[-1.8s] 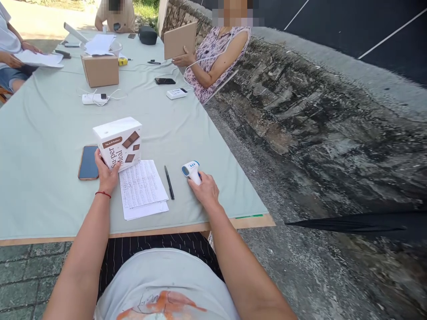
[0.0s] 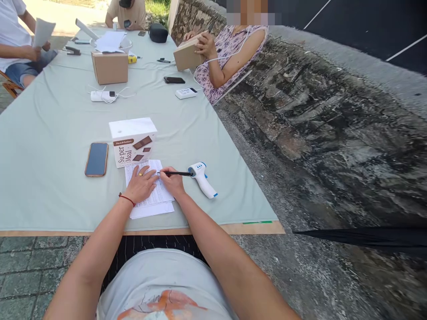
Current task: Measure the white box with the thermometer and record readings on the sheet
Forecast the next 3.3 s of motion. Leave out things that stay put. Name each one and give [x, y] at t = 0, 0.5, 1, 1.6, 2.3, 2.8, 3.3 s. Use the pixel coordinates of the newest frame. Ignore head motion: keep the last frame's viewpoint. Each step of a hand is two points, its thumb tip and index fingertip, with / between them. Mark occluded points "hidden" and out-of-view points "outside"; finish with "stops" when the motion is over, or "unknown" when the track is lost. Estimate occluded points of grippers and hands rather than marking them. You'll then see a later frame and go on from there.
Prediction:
black pen: [176, 173] [176, 173] [176, 174] [176, 174] [176, 174] [169, 183] [177, 178]
left hand: [154, 184]/[159, 178] [154, 184]/[159, 178] [154, 184]/[159, 178] [154, 184]/[159, 179] [154, 184]/[159, 179] [130, 163]/[111, 152] [129, 162]/[114, 145]
right hand: [161, 173]/[160, 174] [161, 173]/[160, 174] [162, 173]/[161, 174] [163, 173]/[161, 173] [162, 173]/[161, 174] [172, 175]/[162, 169] [196, 182]/[202, 177]

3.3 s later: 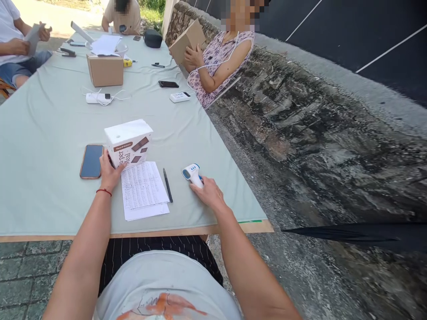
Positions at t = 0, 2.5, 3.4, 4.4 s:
black pen: [167, 185] [167, 185] [175, 182] [172, 173]
left hand: [125, 164]/[110, 147] [124, 161]/[105, 146] [144, 176]/[144, 177] [152, 188]/[155, 180]
right hand: [191, 184]/[196, 178] [185, 195]/[175, 188] [170, 177]/[168, 171] [157, 173]/[156, 174]

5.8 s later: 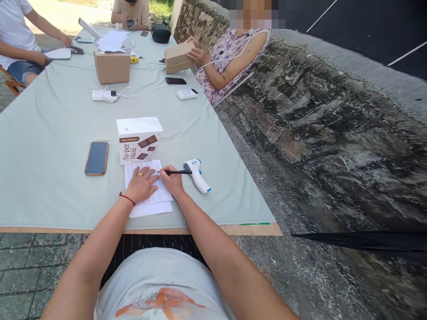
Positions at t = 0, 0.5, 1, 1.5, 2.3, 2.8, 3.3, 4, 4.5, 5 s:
white Super Meal box: [139, 140] [139, 140] [139, 140] [141, 141] [143, 150] [143, 150] [141, 150] [132, 143] [133, 142] [137, 144]
white and blue infrared thermometer: [197, 175] [197, 175] [197, 175] [193, 171] [155, 176] [154, 176] [174, 179] [198, 173] [203, 179] [203, 179]
black pen: [175, 172] [175, 172] [169, 181] [168, 177] [168, 177] [168, 177] [168, 177] [168, 177] [174, 184] [197, 196]
left hand: [157, 186]/[159, 177] [156, 186]/[159, 178] [133, 162]/[120, 153] [135, 160]/[119, 144] [130, 159]/[129, 157] [135, 161]/[129, 156] [134, 162]/[126, 152] [129, 161]/[111, 146] [128, 161]/[112, 151] [161, 194]/[161, 188]
right hand: [163, 172]/[161, 173] [163, 172]/[162, 173] [173, 174]/[163, 169] [190, 178]/[197, 173] [153, 177]/[149, 183] [151, 179]/[150, 182] [167, 187]/[167, 180] [194, 178]/[200, 172] [167, 179]/[166, 172] [180, 185]/[174, 180]

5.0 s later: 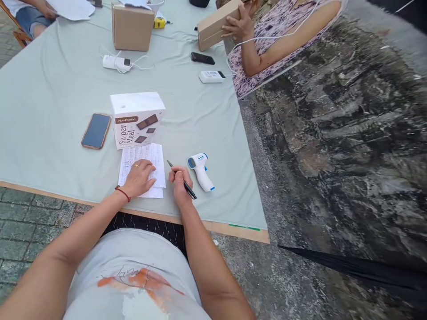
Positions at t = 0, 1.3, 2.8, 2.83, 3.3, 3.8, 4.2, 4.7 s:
white Super Meal box: [137, 120] [137, 120] [137, 120] [137, 120] [137, 120] [137, 120] [145, 138] [144, 139]
white and blue infrared thermometer: [201, 171] [201, 171] [201, 171] [201, 171] [201, 171] [197, 165] [195, 166] [157, 172]
black pen: [183, 181] [174, 190] [177, 187] [177, 187] [176, 182] [165, 179] stops
left hand: [154, 178]/[155, 173] [156, 181]/[155, 174] [154, 180]/[154, 173] [154, 180]/[155, 174] [147, 172]/[148, 166] [132, 140]/[121, 120] [131, 140]/[127, 133] [130, 149]/[128, 139]
right hand: [175, 172]/[170, 167] [162, 179]/[162, 182] [164, 179]/[164, 182] [164, 179]/[164, 182] [175, 173]/[169, 165] [189, 170]/[197, 162] [188, 170]/[186, 173] [153, 174]/[151, 179]

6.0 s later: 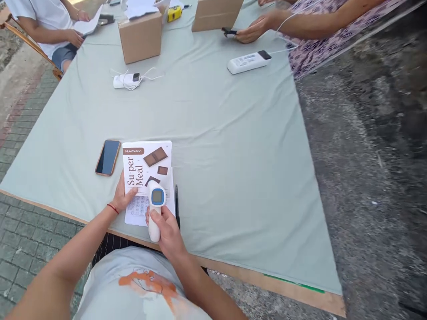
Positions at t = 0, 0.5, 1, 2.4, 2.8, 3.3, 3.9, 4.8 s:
white Super Meal box: [147, 166] [150, 170] hidden [145, 147] stops
white and blue infrared thermometer: [155, 206] [156, 203] [189, 212] [226, 212] stops
black pen: [177, 204] [177, 204] [177, 204] [184, 207] [201, 224] [194, 223] stops
left hand: [137, 188]/[132, 169] [136, 194]/[135, 178] unknown
right hand: [151, 210]/[149, 207] [151, 213]/[146, 208] [179, 217]/[179, 212] [187, 200]/[184, 191] [192, 207]/[188, 200] [175, 210]/[174, 210] stops

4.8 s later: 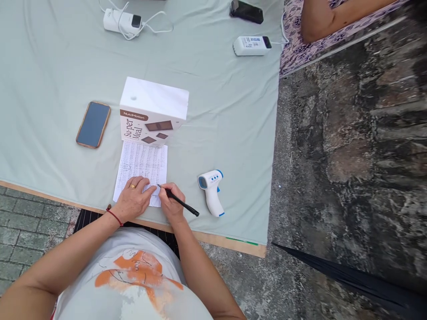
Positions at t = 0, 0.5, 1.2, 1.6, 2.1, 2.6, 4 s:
white Super Meal box: [153, 112] [153, 112] [153, 112] [153, 112] [151, 107] [169, 106] [161, 123]
black pen: [180, 201] [182, 201] [175, 191] [173, 184] stops
left hand: [148, 194]/[155, 188] [148, 193]/[155, 188] [152, 196]/[154, 191] [150, 209]/[152, 192] [145, 202]/[150, 191] [147, 201]/[152, 181] [166, 223]/[163, 217]
right hand: [163, 189]/[161, 191] [164, 189]/[162, 191] [174, 182]/[169, 173] [172, 170]/[175, 157] [153, 133]/[167, 108] [163, 136]/[184, 109] [157, 146]/[171, 120]

